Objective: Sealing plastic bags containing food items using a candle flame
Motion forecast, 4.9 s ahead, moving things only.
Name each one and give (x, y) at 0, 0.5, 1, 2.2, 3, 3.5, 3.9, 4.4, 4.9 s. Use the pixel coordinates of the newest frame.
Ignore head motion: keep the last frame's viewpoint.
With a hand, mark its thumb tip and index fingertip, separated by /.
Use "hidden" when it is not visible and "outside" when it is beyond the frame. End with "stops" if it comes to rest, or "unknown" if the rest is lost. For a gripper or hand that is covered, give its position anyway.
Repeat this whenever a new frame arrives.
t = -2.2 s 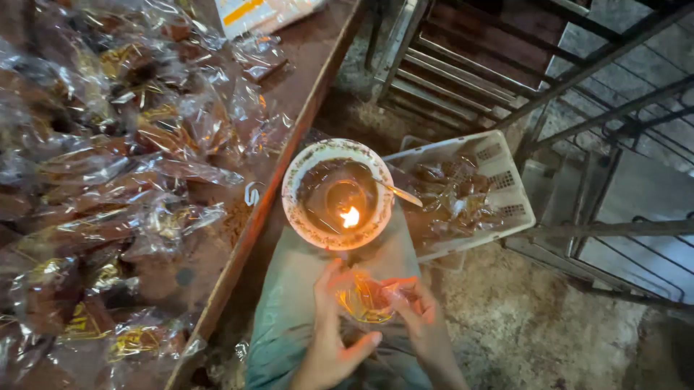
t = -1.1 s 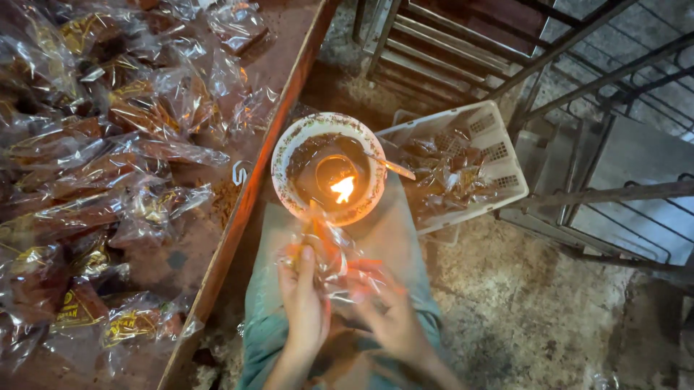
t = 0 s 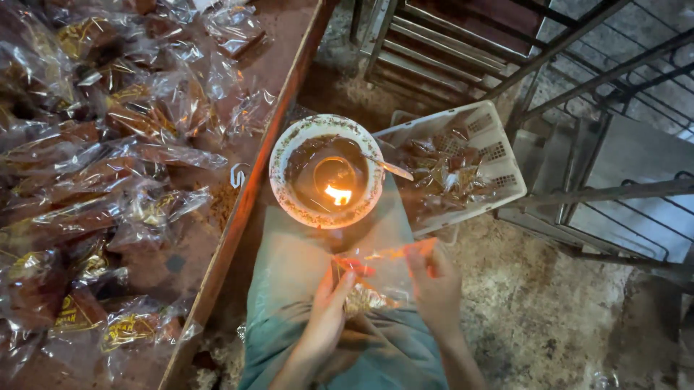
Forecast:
clear bag of brown cake: (369, 282) (305, 261) (335, 264) hidden hidden hidden hidden hidden hidden
clear bag of brown cake: (146, 222) (146, 222) (146, 222) (131, 243) (349, 271) (334, 271) (318, 278) (353, 243) (352, 269)
left hand: (350, 276)/(359, 265) (295, 239)/(290, 239) (314, 243)/(334, 237) (142, 236)/(130, 251) (356, 287)/(339, 249) (317, 263)/(322, 248) (301, 256)/(292, 271) (358, 263)/(365, 251) (360, 292)/(358, 264)
right hand: (412, 255)/(416, 274) (359, 289)/(360, 304) (348, 252)/(338, 246) (401, 240)/(387, 229) (384, 243)/(382, 237) (367, 267)/(390, 207) (354, 282)/(342, 282) (412, 239)/(413, 226) (366, 261)/(360, 262)

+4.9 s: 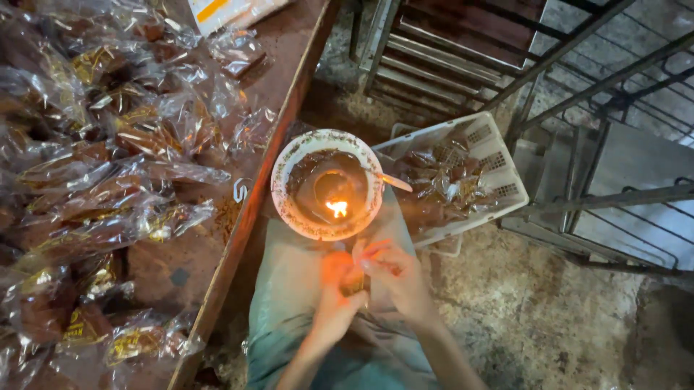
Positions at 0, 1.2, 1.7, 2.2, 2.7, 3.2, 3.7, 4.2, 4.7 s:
clear bag of brown cake: hidden hidden (81, 263) (324, 275) (388, 274) (348, 272) (332, 280) (341, 267) (339, 252)
left hand: (363, 298)/(361, 271) (182, 229)/(153, 212) (103, 267)/(92, 265) (309, 286)/(303, 252) (365, 318)/(378, 278) (350, 284)/(339, 258) (334, 280)/(325, 278) (318, 254)/(337, 251) (324, 243)/(331, 236)
right hand: (368, 266)/(362, 268) (453, 235)/(444, 229) (438, 236)/(432, 227) (339, 290)/(339, 267) (401, 254)/(388, 252) (400, 250)/(402, 253) (353, 291)/(349, 286) (357, 258)/(351, 259) (352, 257)/(347, 245)

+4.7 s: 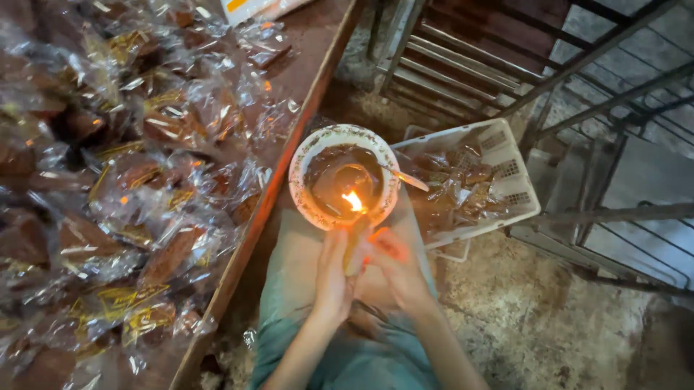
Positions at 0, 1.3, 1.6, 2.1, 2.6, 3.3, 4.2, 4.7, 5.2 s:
clear bag of brown cake: (173, 255) (364, 270) (389, 298) (374, 292) (357, 279) (369, 248) (382, 267) hidden hidden
left hand: (341, 237)/(348, 231) (351, 283)/(349, 261) (322, 267)/(340, 248) (346, 270)/(358, 267) (331, 259)/(326, 268) (386, 266)/(377, 253) (370, 282)/(392, 238) (167, 229)/(161, 238) (236, 234)/(172, 224)
right hand: (368, 253)/(364, 241) (399, 267)/(397, 267) (404, 353)/(408, 345) (401, 251)/(402, 248) (379, 287)/(372, 285) (438, 242)/(439, 233) (373, 284)/(385, 240) (405, 245)/(418, 217) (359, 263)/(356, 243)

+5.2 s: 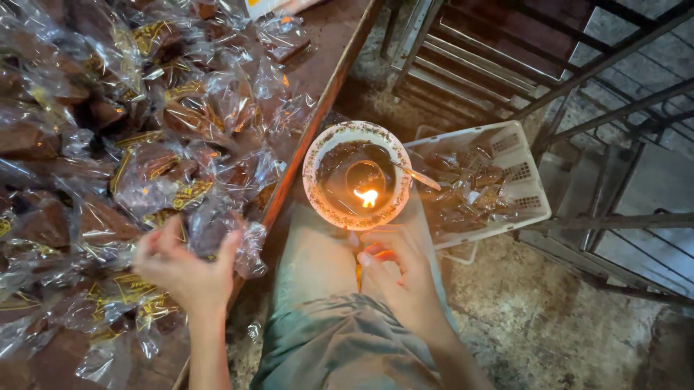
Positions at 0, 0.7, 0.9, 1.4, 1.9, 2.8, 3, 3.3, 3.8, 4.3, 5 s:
clear bag of brown cake: (179, 233) (344, 279) (369, 252) (356, 262) (349, 269) (350, 266) (338, 265) (355, 260) (351, 242) hidden hidden
clear bag of brown cake: (249, 179) (249, 179) (249, 179) (249, 179) (249, 179) (249, 179) (249, 179) (249, 179) (249, 179) (251, 180) (292, 200)
left hand: (240, 229)/(177, 217) (335, 279)/(341, 261) (356, 279)/(366, 264) (340, 269)/(342, 245) (348, 280)/(330, 237) (350, 262)/(341, 244) (327, 241)/(321, 244) (335, 239)/(337, 231) (339, 237)/(347, 229) (279, 193)/(254, 187) (282, 213)/(285, 208)
right hand: (363, 261)/(361, 241) (333, 290)/(342, 280) (367, 275)/(364, 244) (423, 253)/(432, 219) (423, 253)/(431, 208) (398, 269)/(404, 223) (386, 281)/(377, 287) (380, 256)/(366, 248) (369, 255)/(371, 254) (462, 227)/(436, 232) (387, 269)/(402, 232)

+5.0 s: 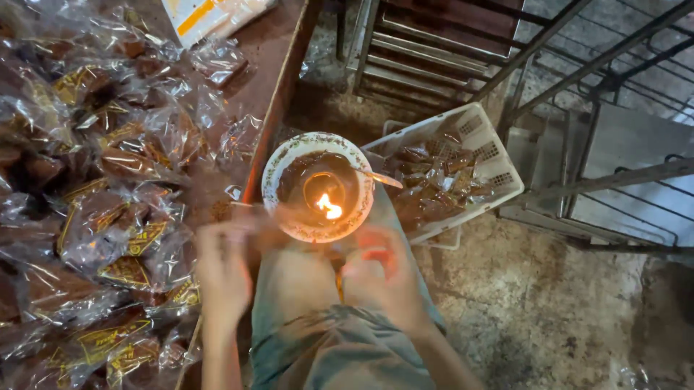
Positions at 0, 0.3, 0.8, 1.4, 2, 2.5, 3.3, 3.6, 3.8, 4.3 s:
clear bag of brown cake: (239, 222) (353, 262) (345, 278) (348, 277) (313, 279) (339, 259) hidden hidden hidden hidden
clear bag of brown cake: (126, 271) (126, 271) (126, 271) (126, 271) (126, 271) (126, 271) (121, 264) (236, 261) (300, 280) (306, 278)
left hand: (238, 235)/(242, 230) (343, 288)/(328, 243) (330, 284)/(339, 278) (334, 280)/(330, 257) (295, 262)/(293, 255) (331, 268)/(352, 274) (183, 254)/(169, 260) (229, 268)/(229, 268) (295, 288)/(254, 256) (290, 270)/(283, 270)
right hand: (353, 274)/(362, 234) (370, 248)/(380, 249) (364, 278)/(355, 264) (374, 272)/(366, 266) (360, 283)/(355, 283) (335, 234)/(341, 231) (427, 212)/(413, 220) (288, 319)/(305, 247) (317, 268)/(317, 256) (380, 249)/(380, 227)

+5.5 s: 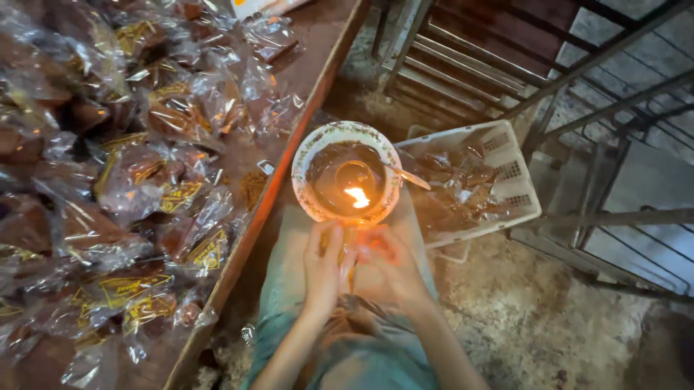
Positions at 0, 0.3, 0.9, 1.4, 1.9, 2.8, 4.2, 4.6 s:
clear bag of brown cake: (193, 227) (205, 224) (372, 245) (361, 260) (347, 266) (395, 238) hidden hidden
clear bag of brown cake: (208, 250) (208, 250) (208, 250) (208, 250) (208, 250) (208, 250) (300, 256) (289, 249)
left hand: (335, 227)/(338, 222) (267, 216)/(242, 198) (335, 251)/(323, 217) (332, 250)/(332, 247) (310, 231)/(319, 244) (318, 243)/(320, 233) (301, 258)/(285, 229) (272, 255)/(274, 236)
right hand: (356, 249)/(362, 234) (460, 221)/(453, 235) (353, 262)/(354, 243) (410, 248)/(416, 216) (350, 286)/(355, 249) (407, 237)/(395, 226) (354, 303)/(358, 281) (326, 339)/(343, 259)

